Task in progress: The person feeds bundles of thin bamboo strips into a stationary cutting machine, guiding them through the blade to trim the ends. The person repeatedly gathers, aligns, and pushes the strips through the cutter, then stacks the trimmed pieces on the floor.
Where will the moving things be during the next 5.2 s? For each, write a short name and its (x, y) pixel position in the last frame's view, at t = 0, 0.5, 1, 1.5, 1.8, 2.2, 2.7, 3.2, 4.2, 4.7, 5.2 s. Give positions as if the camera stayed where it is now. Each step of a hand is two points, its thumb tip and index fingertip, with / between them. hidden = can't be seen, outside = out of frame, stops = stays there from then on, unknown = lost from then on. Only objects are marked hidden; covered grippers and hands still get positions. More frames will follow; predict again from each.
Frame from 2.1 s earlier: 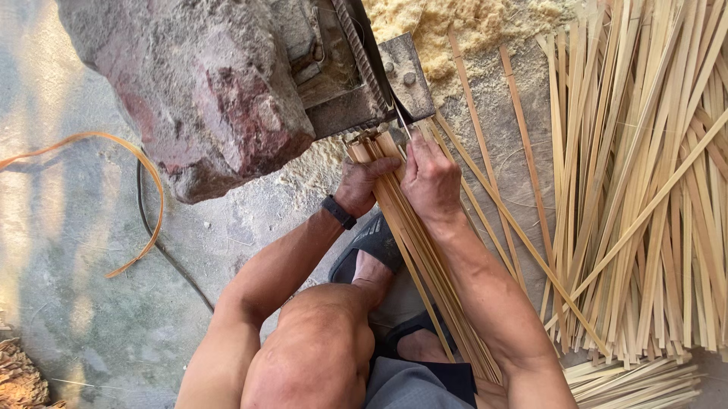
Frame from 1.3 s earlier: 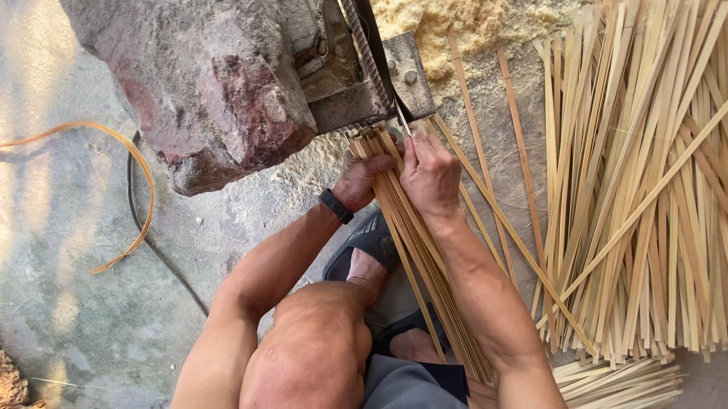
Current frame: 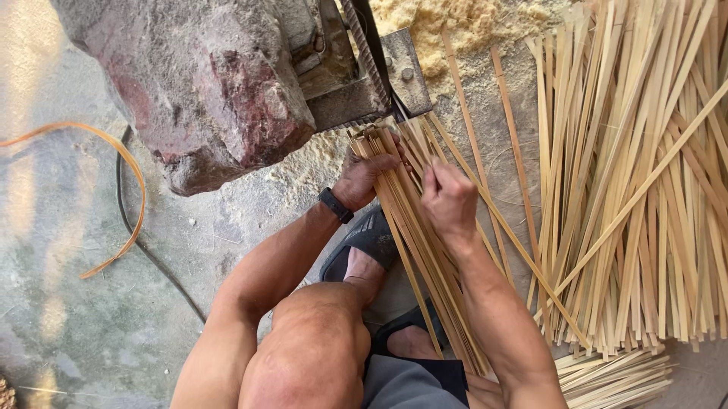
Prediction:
left hand: (397, 158)/(397, 138) (392, 165)/(398, 147) (394, 159)/(398, 154) (395, 161)/(395, 150) (394, 163)/(398, 142) (391, 162)/(391, 146) (401, 160)/(401, 150) stops
right hand: (427, 168)/(427, 161) (433, 187)/(439, 175) (429, 195)/(428, 190) (409, 140)/(409, 137) (428, 198)/(433, 182) (423, 162)/(425, 153) (428, 194)/(434, 181) (412, 141)/(412, 139) (419, 153)/(421, 144) (436, 183)/(445, 172) (408, 145)/(410, 142)

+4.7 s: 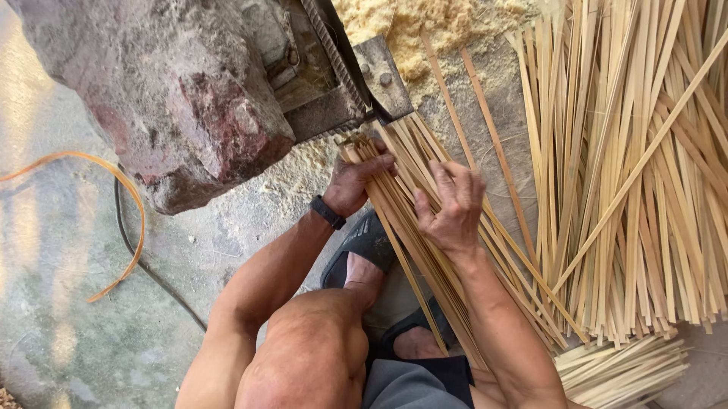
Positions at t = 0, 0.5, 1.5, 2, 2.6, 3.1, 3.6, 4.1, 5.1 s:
right hand: (419, 182)/(428, 170) (391, 146)/(393, 143) (398, 150)/(401, 143) (416, 192)/(421, 180) (420, 170)/(425, 157) (413, 196)/(415, 189) (400, 150)/(400, 143) (424, 192)/(431, 177) (418, 201)/(422, 188)

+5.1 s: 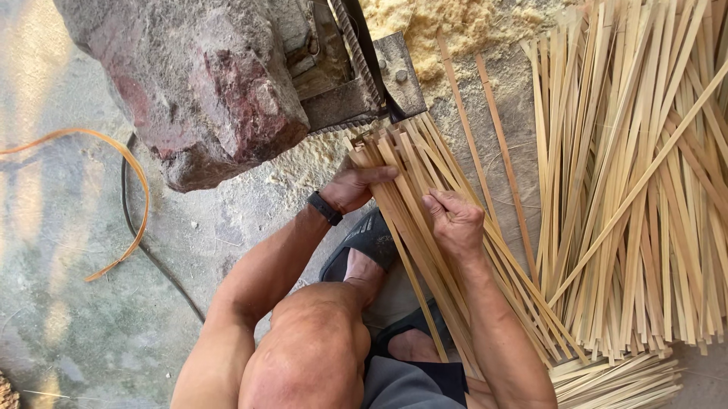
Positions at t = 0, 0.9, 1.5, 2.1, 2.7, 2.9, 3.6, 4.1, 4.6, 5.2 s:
left hand: (394, 170)/(399, 146) (391, 159)/(395, 153) (390, 159)/(397, 154) (381, 139)/(388, 148) (391, 159)/(394, 151) (394, 157)/(399, 151) (396, 161)/(397, 149) (390, 156)/(395, 146) (390, 151)/(395, 145) (391, 162)/(396, 161)
right hand: (424, 199)/(429, 187) (408, 145)/(410, 141) (401, 138)/(403, 131) (432, 197)/(434, 188) (408, 146)/(408, 147) (433, 190)/(445, 177) (429, 187)/(435, 173) (423, 181)/(422, 170) (398, 133)/(401, 127) (401, 140)/(402, 142)

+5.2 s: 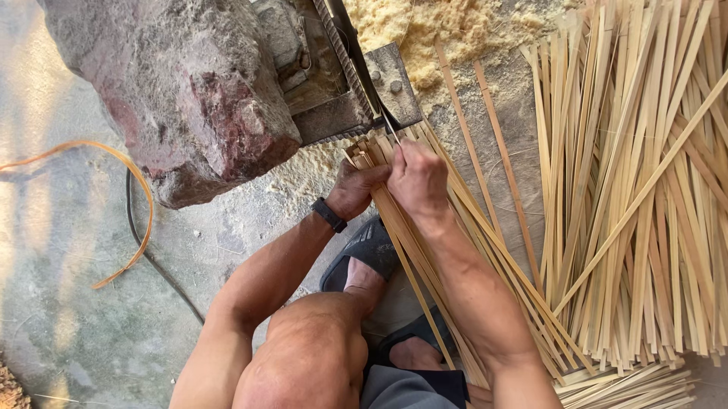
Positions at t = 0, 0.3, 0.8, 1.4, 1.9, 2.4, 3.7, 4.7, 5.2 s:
left hand: (388, 170)/(393, 168) (388, 167)/(390, 156) (388, 165)/(391, 156) (377, 159)/(379, 165) (381, 172)/(386, 151) (387, 167)/(390, 159) (383, 168)/(383, 153) (383, 163)/(390, 159) (384, 168)/(384, 158)
right hand: (397, 147)/(398, 149) (424, 188)/(428, 179) (396, 144)/(398, 139) (430, 201)/(428, 190) (403, 151)/(404, 146) (409, 209)/(417, 190) (424, 189)/(426, 173) (422, 199)/(425, 192) (398, 148)/(398, 153)

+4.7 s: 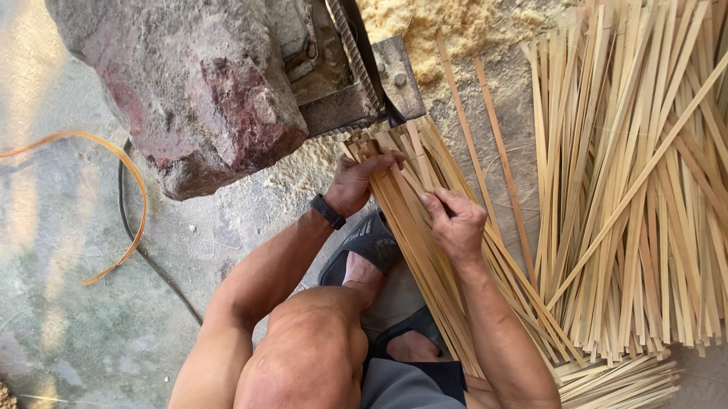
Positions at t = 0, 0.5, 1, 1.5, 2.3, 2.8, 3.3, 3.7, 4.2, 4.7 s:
right hand: (426, 195)/(430, 188) (402, 143)/(402, 149) (419, 200)/(423, 194) (422, 169)/(423, 162) (425, 174)/(427, 167) (433, 195)/(443, 181) (402, 141)/(403, 132) (432, 191)/(431, 179) (423, 166)/(421, 169) (423, 197)/(423, 187)

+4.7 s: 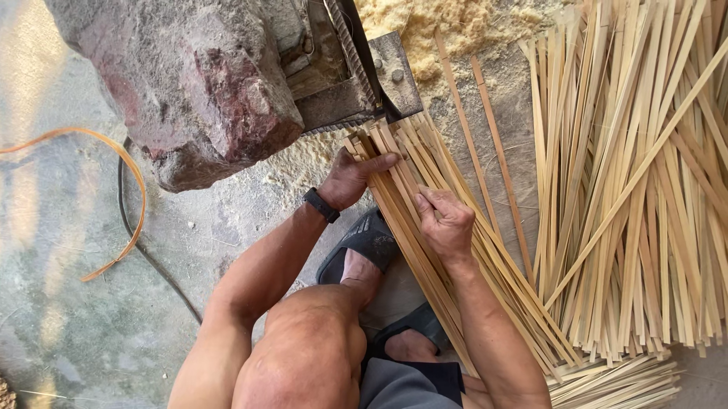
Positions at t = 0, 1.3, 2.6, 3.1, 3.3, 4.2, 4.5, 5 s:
right hand: (419, 194)/(419, 184) (399, 128)/(406, 123) (397, 141)/(401, 134) (426, 182)/(425, 170) (408, 157)/(411, 148) (439, 210)/(441, 201) (430, 191)/(432, 184) (414, 164)/(416, 166)

